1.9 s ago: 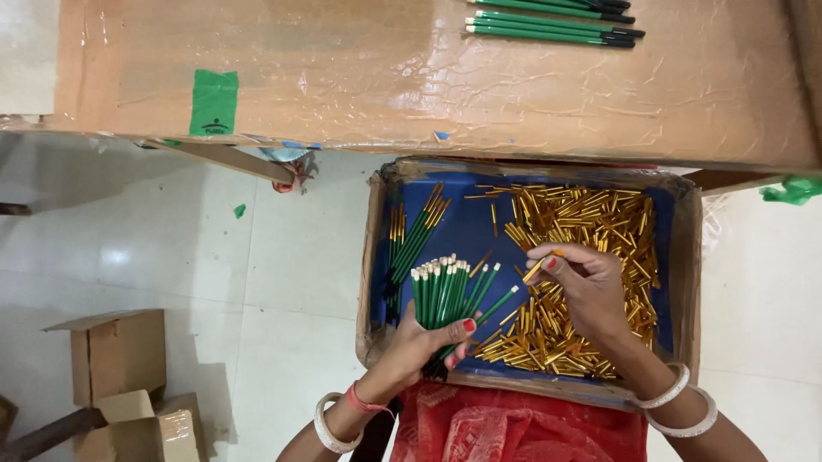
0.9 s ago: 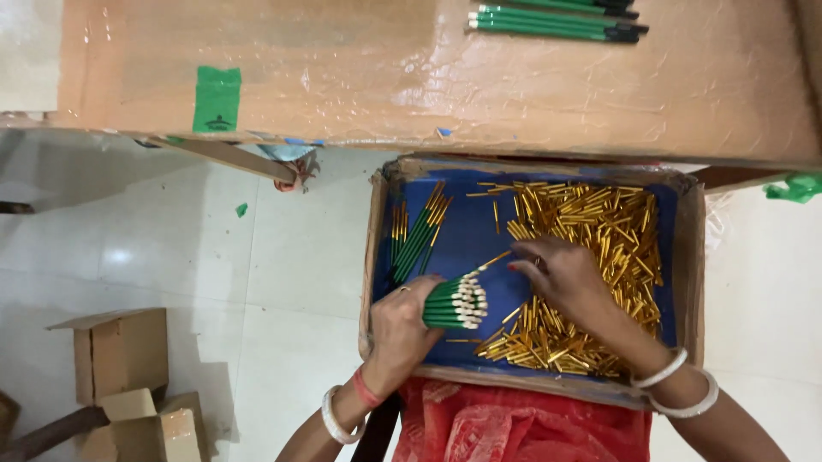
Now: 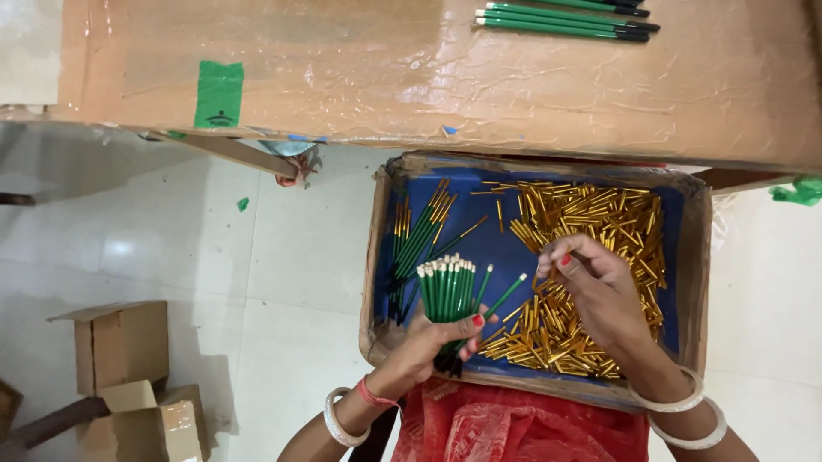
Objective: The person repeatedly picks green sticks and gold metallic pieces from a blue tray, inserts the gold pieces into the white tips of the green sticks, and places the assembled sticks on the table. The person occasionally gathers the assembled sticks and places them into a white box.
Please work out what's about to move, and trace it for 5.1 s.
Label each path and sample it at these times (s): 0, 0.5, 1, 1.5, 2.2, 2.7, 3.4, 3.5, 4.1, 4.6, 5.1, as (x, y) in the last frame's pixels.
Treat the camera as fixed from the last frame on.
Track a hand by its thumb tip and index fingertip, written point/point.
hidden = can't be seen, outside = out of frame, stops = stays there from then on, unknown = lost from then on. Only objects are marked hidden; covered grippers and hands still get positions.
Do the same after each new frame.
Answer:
bundle of green sticks: (446, 302) (450, 303) (464, 318) (446, 292) (477, 311) (476, 313) (474, 311) (480, 317) (450, 294) (468, 312) (481, 323)
gold metal brush tip: (546, 271) (552, 267) (522, 277) (500, 240) stops
gold metal brush tip: hidden hidden hidden hidden (559, 291) (589, 276) (572, 291) (562, 286) (499, 245) stops
gold metal brush tip: hidden hidden hidden hidden hidden hidden hidden hidden hidden (552, 280) (536, 289)
left hand: (478, 318)/(482, 309) (484, 324)/(487, 313) (477, 321)/(478, 303) (476, 306)/(475, 296) (504, 341)/(505, 326) (505, 340)/(505, 331) (501, 342)/(500, 326) (496, 336)/(499, 320) (473, 318)/(483, 306) (503, 340)/(507, 341) (489, 339)/(497, 325)
right hand: (560, 257)/(551, 258) (566, 255)/(565, 245) (538, 266)/(534, 262) (549, 317)/(569, 306) (580, 299)/(574, 285) (589, 278)/(583, 263) (568, 288)/(567, 282) (557, 288)/(554, 282) (552, 287)/(544, 276) (559, 277)/(549, 271) (540, 287)/(534, 285)

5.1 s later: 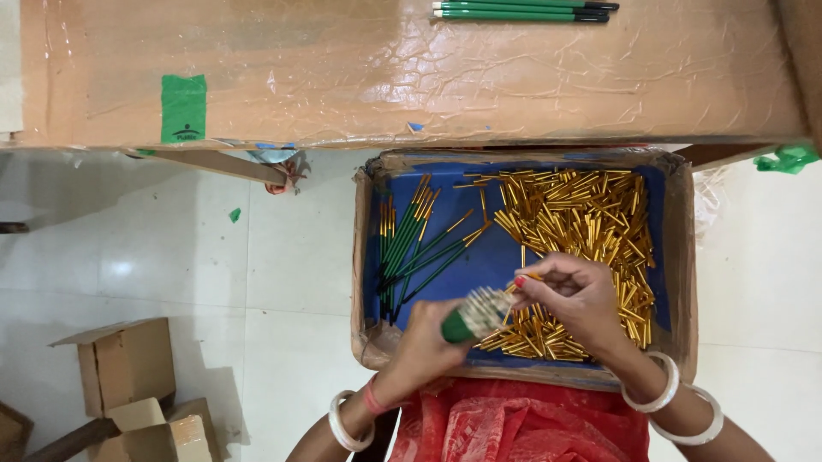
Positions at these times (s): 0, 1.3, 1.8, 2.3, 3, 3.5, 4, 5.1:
bundle of green sticks: (470, 318) (438, 291) (441, 298) (447, 298) (423, 278) (442, 294) (445, 293) (447, 308)
gold metal brush tip: hidden hidden (546, 250) (536, 260) (503, 301) hidden hidden hidden
left hand: (479, 333)/(486, 319) (463, 304)/(465, 300) (476, 317)/(479, 315) (479, 322)/(487, 323) (429, 294)/(435, 288) (473, 311)/(476, 309) (478, 318)/(484, 324) (486, 330)/(492, 329)
right hand: (526, 279)/(520, 277) (510, 259)/(518, 247) (547, 250)/(533, 248) (538, 261)/(526, 257) (568, 271)/(562, 268) (548, 276)/(540, 266) (543, 279)/(533, 279) (541, 252)/(540, 244)

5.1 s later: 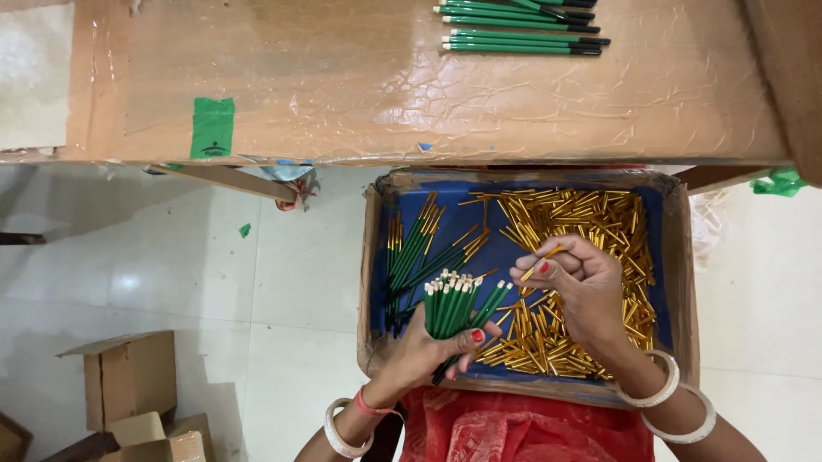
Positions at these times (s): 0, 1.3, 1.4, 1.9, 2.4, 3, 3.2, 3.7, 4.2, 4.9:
bundle of green sticks: (450, 312) (455, 309) (454, 305) (446, 306) (438, 300) (421, 287) (427, 287) (432, 293) (438, 292) (395, 272)
gold metal brush tip: hidden hidden hidden (533, 264) (495, 302) (495, 302) (495, 302) hidden hidden hidden
gold metal brush tip: hidden hidden hidden hidden hidden (503, 224) (519, 241) (518, 269) (524, 277) hidden
left hand: (487, 333)/(493, 333) (478, 332)/(485, 319) (475, 325)/(482, 317) (481, 328)/(481, 324) (427, 313)/(429, 280) (454, 303)/(459, 302) (460, 305)/(466, 307) (467, 311)/(471, 313) (466, 312)/(476, 322) (425, 281)/(432, 277)
right hand: (540, 259)/(539, 251) (501, 230)/(491, 211) (509, 222)/(503, 209) (543, 256)/(535, 250) (497, 237)/(491, 227) (493, 230)/(491, 222) (522, 239)/(512, 239) (524, 261)/(518, 260) (531, 266)/(522, 266) (465, 350)/(452, 340)

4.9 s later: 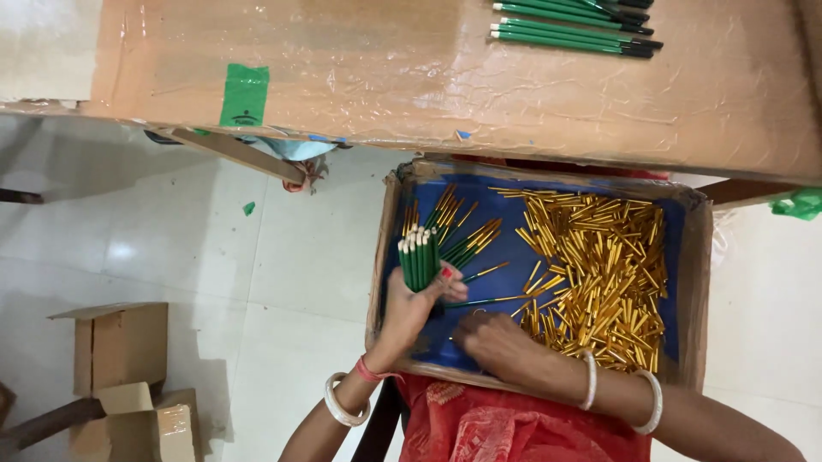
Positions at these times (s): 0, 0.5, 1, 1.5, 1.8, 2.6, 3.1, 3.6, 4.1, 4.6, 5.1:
bundle of green sticks: (419, 262) (476, 304) (477, 307) (487, 318) (468, 302) (454, 296) (465, 296) (480, 312) (465, 286) (480, 302) (477, 299)
gold metal brush tip: hidden (553, 292) (555, 285) (535, 290) hidden hidden hidden hidden hidden hidden hidden
gold metal brush tip: hidden hidden hidden hidden hidden (559, 283) (557, 291) (518, 270) hidden hidden hidden
left hand: (448, 274)/(455, 271) (497, 328)/(504, 323) (508, 334)/(512, 335) (476, 332)/(489, 314) (443, 312)/(447, 289) (482, 312)/(475, 313) (490, 318)/(484, 316) (453, 324)/(463, 295) (493, 304)/(496, 313) (506, 318)/(502, 322) (504, 319)/(502, 338)
right hand: (478, 347)/(465, 335) (548, 298)/(545, 289) (569, 274)/(560, 267) (546, 283)/(538, 280) (525, 308)/(523, 295) (568, 286)/(565, 280) (575, 277)/(568, 275) (542, 282)/(535, 261) (577, 310)/(561, 288) (586, 298)/(582, 285) (598, 287)/(581, 279)

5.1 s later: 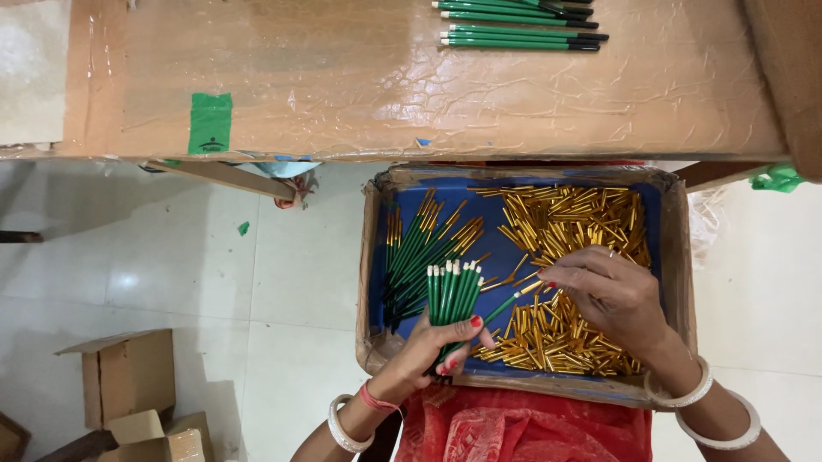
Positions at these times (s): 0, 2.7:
bundle of green sticks: (450, 300) (479, 248)
left hand: (477, 318)/(477, 337) (488, 266)/(499, 269)
right hand: (563, 277)/(545, 272) (569, 192)/(563, 187)

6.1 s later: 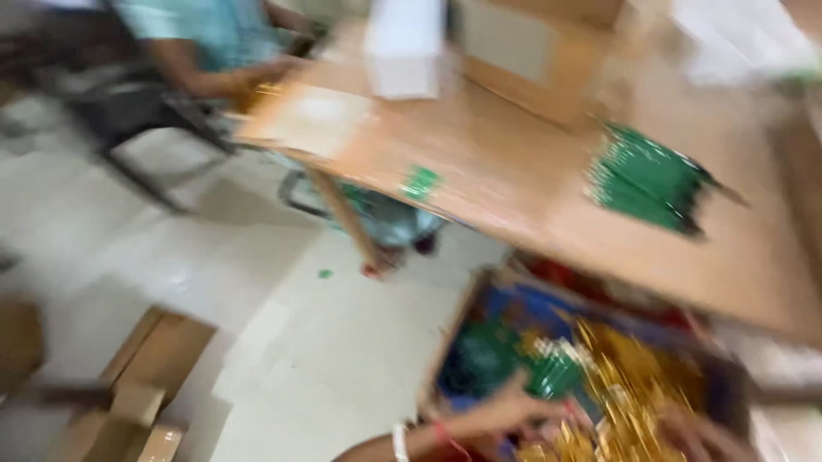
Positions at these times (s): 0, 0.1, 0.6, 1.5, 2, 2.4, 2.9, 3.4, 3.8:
bundle of green sticks: (552, 372) (555, 375) (572, 394) (558, 387) (536, 395) (567, 400) (572, 409) (567, 424) (533, 370)
gold metal brush tip: hidden hidden (676, 416) (600, 366) hidden hidden hidden hidden hidden
gold metal brush tip: hidden hidden hidden hidden hidden (646, 410) (664, 414) (627, 402) hidden
left hand: (558, 408)/(543, 391) (567, 417)/(550, 404) (599, 425)/(607, 445) (534, 392)/(557, 369) (550, 416)/(560, 416) (585, 423)/(587, 428) (593, 434)/(589, 433) (552, 428)/(571, 405) (517, 383)/(536, 350)
right hand: (679, 431)/(664, 421) (691, 410)/(674, 400) (695, 414)/(672, 405) (623, 386)/(618, 370) (627, 418)/(627, 410) (663, 419)/(653, 408) (669, 418)/(668, 405) (627, 400)/(629, 402) (619, 407)/(602, 392)

